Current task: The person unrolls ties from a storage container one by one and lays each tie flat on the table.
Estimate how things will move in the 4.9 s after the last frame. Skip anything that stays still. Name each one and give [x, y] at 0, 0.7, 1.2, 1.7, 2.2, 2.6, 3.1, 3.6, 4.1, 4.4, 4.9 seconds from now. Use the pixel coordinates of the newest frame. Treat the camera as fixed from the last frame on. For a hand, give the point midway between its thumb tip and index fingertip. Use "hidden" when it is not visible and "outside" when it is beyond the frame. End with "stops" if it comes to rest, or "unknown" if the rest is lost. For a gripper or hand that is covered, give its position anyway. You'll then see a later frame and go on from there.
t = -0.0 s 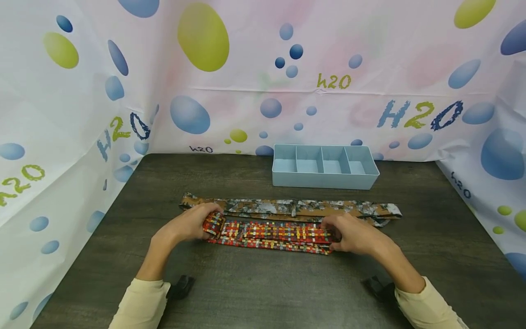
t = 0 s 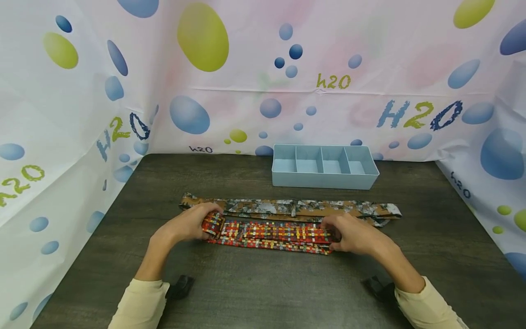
red multicolored woven-pattern tie: [270, 234] [270, 235] [286, 234] [307, 236] [307, 237] [308, 237] [308, 237] [306, 236] [301, 237] stops
left hand: [217, 227] [210, 223] [223, 220] [241, 223] [246, 225] [247, 227] [252, 225] [242, 221] [232, 225] stops
right hand: [323, 243] [327, 239] [352, 233] [375, 237] [376, 240] stops

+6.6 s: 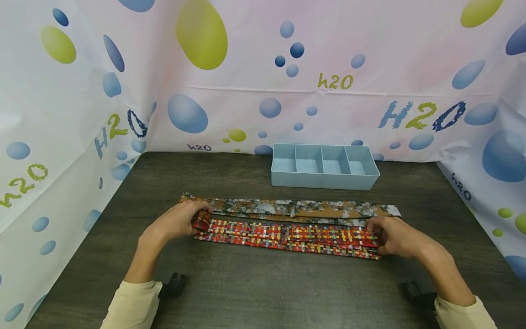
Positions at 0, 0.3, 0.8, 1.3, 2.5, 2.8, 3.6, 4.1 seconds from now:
red multicolored woven-pattern tie: [288, 237] [289, 236] [289, 237] [289, 236] [277, 236] [276, 236] [297, 237] [289, 237]
left hand: [204, 223] [206, 225] [211, 225] [212, 223] [186, 221] [186, 220] [198, 219] [177, 218]
right hand: [374, 245] [374, 245] [374, 245] [374, 245] [373, 245] [374, 244] [405, 241] [404, 244]

